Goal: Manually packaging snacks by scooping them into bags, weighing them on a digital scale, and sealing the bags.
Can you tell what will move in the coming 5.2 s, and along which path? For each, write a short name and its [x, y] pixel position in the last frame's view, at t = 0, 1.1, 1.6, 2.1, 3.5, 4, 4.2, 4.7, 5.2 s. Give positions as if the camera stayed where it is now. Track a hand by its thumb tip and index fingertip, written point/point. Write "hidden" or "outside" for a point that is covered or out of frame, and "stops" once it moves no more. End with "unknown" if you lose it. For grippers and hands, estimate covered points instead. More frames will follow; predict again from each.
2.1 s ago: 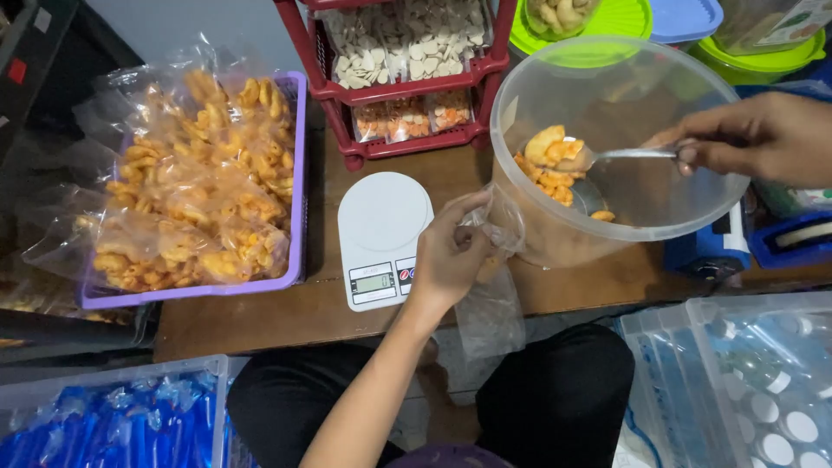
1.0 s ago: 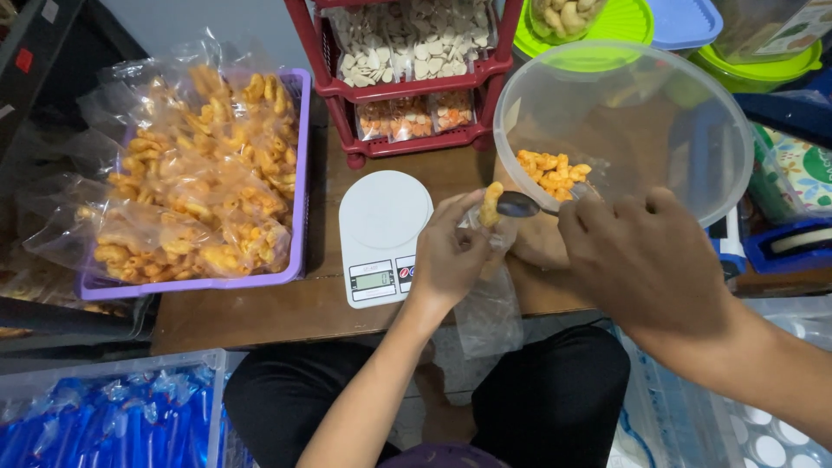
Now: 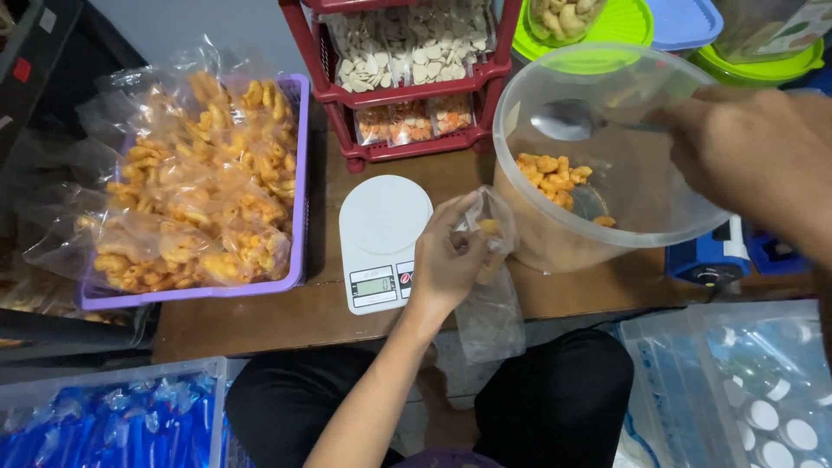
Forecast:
metal spoon: [601, 124] [582, 206] [563, 178] [618, 163] [589, 159] [596, 169] [582, 197] [547, 221] [606, 129]
small clear plastic snack bag: [489, 237] [513, 243] [508, 245] [506, 248] [499, 250] [492, 244] stops
left hand: [477, 232]/[478, 193] [503, 240]/[509, 204] [495, 241]/[503, 200] [496, 241]/[501, 204] [486, 239]/[497, 210] [481, 236]/[491, 201] stops
right hand: [685, 136]/[658, 113] [624, 192]/[587, 206] [631, 166]/[591, 176] [645, 165]/[636, 154] [663, 147]/[627, 151] [681, 162]/[642, 157] [674, 189]/[626, 177] [619, 206]/[600, 212] [687, 126]/[646, 119]

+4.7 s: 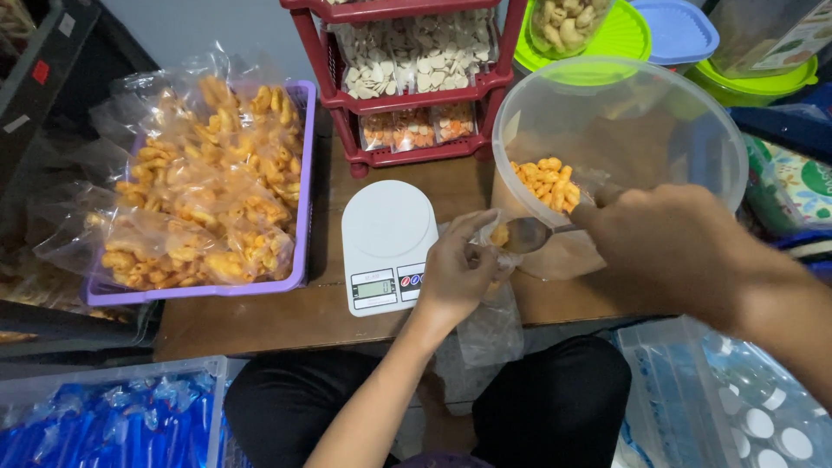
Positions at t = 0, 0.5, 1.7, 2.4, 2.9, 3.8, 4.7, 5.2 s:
metal spoon: [551, 230] [609, 142] [581, 202] [606, 166] [575, 207] [619, 152] [603, 216] [583, 211]
small clear plastic snack bag: [495, 250] [499, 249] [523, 248] [507, 247] [502, 239] [503, 250] [522, 248] [523, 249]
left hand: [489, 247]/[496, 210] [488, 248]/[497, 211] [513, 240]/[520, 210] [497, 245]/[502, 206] [492, 239]/[494, 197] [499, 244]/[500, 210] [520, 250]/[521, 215] [520, 251]/[521, 214]
right hand: [622, 217]/[604, 222] [688, 140]/[648, 133] [642, 202]/[605, 202] [689, 162]/[651, 158] [655, 208]/[622, 198] [672, 158]/[653, 149] [622, 214]/[630, 216] [594, 210]/[596, 221]

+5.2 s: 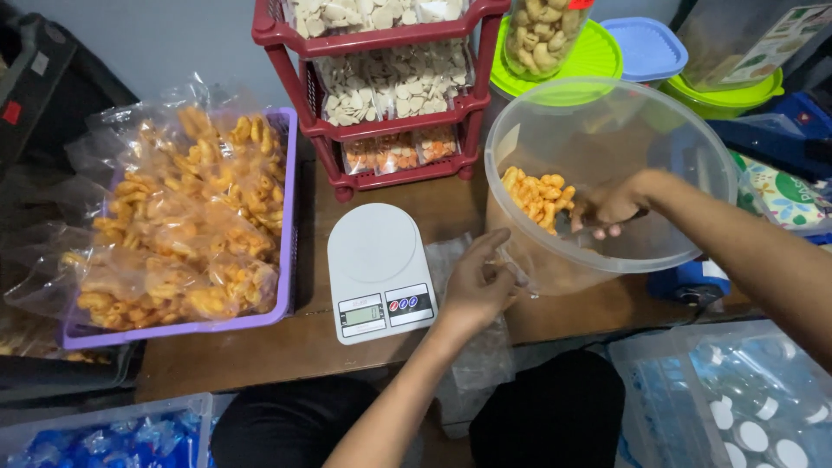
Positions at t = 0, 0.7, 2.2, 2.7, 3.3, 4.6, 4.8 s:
metal spoon: [572, 225] [573, 205] [577, 202] [546, 245] [529, 259] [526, 243] [518, 242]
small clear plastic snack bag: [514, 270] [513, 273] [486, 277] [482, 281] [480, 282] [475, 280] [473, 280]
left hand: [509, 273]/[509, 235] [505, 272]/[507, 238] [478, 269]/[479, 237] [473, 270]/[471, 236] [474, 268]/[471, 235] [458, 262]/[462, 235] [456, 267]/[463, 238]
right hand: [582, 224]/[585, 234] [632, 199]/[593, 205] [663, 198]/[619, 191] [613, 245]/[590, 226] [594, 285]/[574, 276] [629, 306]/[565, 271] [582, 296]/[553, 266]

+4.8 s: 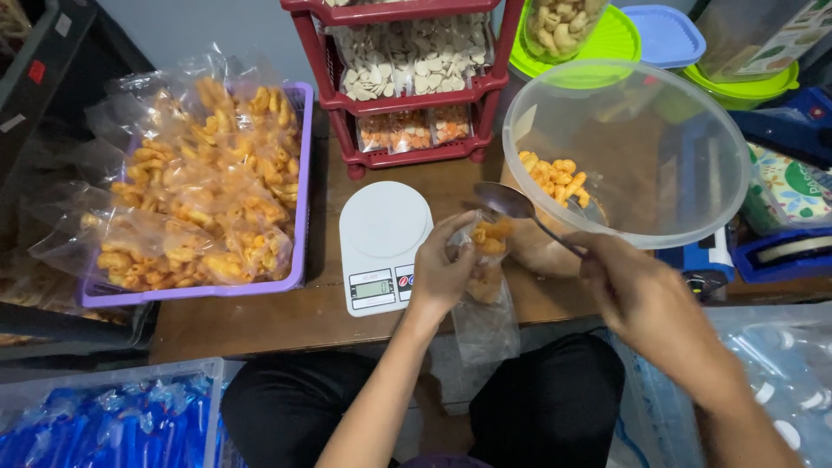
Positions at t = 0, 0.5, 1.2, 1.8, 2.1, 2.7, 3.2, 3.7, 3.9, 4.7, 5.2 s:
metal spoon: [534, 218] [528, 226] [499, 212] [499, 205] [491, 207] [478, 208] [519, 175] [475, 221] [476, 234] [502, 175] [502, 191]
small clear plastic snack bag: [485, 257] [481, 259] [483, 264] [478, 260] [481, 259] [482, 269] [491, 272] [488, 280] [489, 281] [501, 268] [497, 255]
left hand: [469, 244]/[477, 215] [465, 244]/[472, 216] [466, 251]/[477, 224] [459, 245]/[468, 227] [459, 248]/[470, 223] [501, 318]/[462, 234] [506, 306]/[489, 264] [510, 316]/[492, 265] [507, 313]/[491, 268] [497, 307]/[487, 267] [493, 293]/[477, 260]
right hand: [595, 272]/[568, 242] [557, 283]/[552, 257] [498, 251]/[507, 231] [506, 254]/[517, 237] [500, 254]/[510, 242] [511, 250]/[505, 245] [541, 234]/[531, 228] [505, 257]/[508, 257] [516, 265]/[504, 249] [540, 243]/[550, 219] [541, 266]/[544, 221]

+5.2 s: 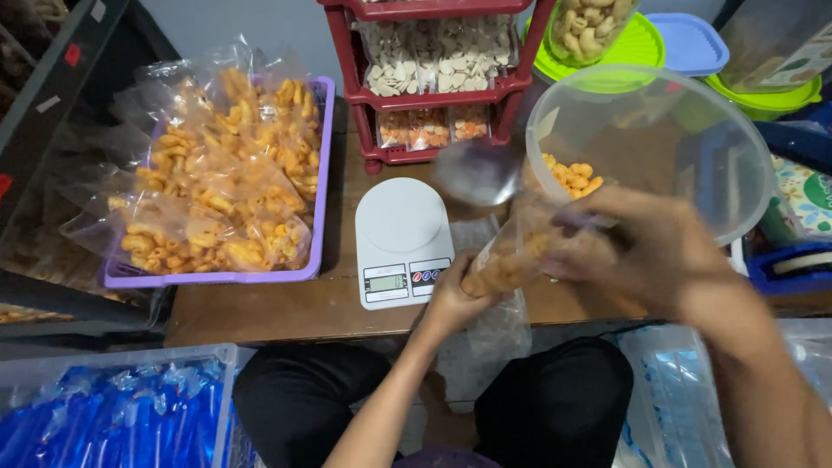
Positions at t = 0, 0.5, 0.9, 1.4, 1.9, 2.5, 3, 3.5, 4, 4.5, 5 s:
metal spoon: [520, 192] [573, 109] [620, 179] [609, 220] [587, 213] [616, 183] [625, 196] [596, 223] [635, 165] [617, 226] [594, 226]
small clear plastic snack bag: [510, 256] [504, 254] [505, 258] [520, 250] [521, 243] [506, 253] [500, 254] [503, 254] [498, 252] [524, 249] [527, 247]
left hand: [503, 295]/[488, 261] [503, 296]/[485, 262] [510, 300]/[489, 263] [525, 279]/[516, 239] [521, 274]/[515, 236] [516, 291]/[501, 255] [513, 286]/[492, 259] [503, 284]/[483, 248] [515, 286]/[494, 253] [534, 284]/[520, 237] [543, 280]/[530, 234]
right hand: [556, 268]/[560, 224] [598, 177]/[596, 170] [666, 182]/[651, 181] [657, 215]/[638, 214] [649, 202]/[614, 211] [689, 177]/[668, 188] [710, 196]/[683, 191] [657, 221]/[663, 213] [698, 161]/[691, 165] [681, 222]/[670, 221] [650, 226]/[609, 223]

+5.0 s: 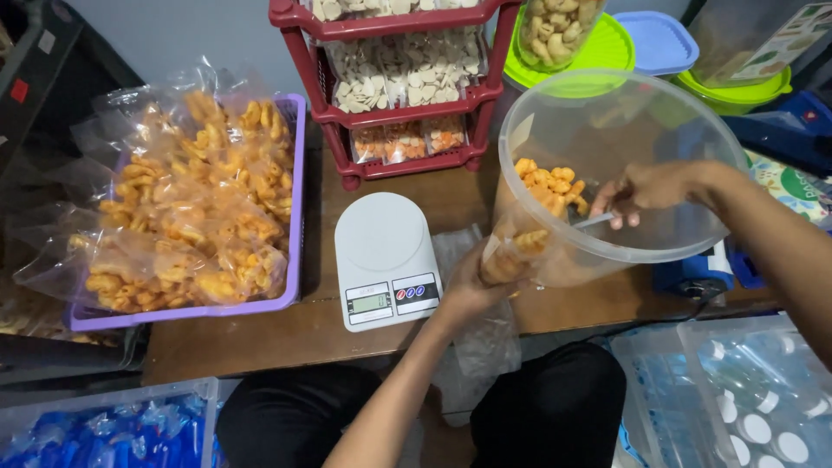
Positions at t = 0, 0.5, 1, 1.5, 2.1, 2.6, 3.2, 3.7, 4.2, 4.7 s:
metal spoon: [580, 224] [589, 192] [620, 173] [571, 207] [618, 144] [611, 215] [593, 218] [585, 224] [579, 199] [598, 197]
small clear plastic snack bag: [512, 252] [497, 249] [492, 245] [489, 243] [485, 246] [496, 251] [503, 252] [501, 253] [494, 249] [488, 251]
left hand: [530, 285]/[514, 238] [511, 283]/[494, 243] [499, 278]/[480, 257] [492, 281]/[472, 266] [499, 282]/[478, 255] [502, 287]/[488, 256] [507, 281]/[502, 246] [512, 283]/[498, 245] [507, 284]/[490, 255] [504, 287]/[486, 255]
right hand: [635, 221]/[595, 220] [653, 184]/[633, 193] [711, 162]/[676, 164] [652, 197]/[626, 193] [702, 136]/[680, 130] [666, 207]/[647, 203] [632, 219]/[626, 225] [627, 218]/[608, 224] [645, 188]/[619, 195] [674, 177]/[649, 187]

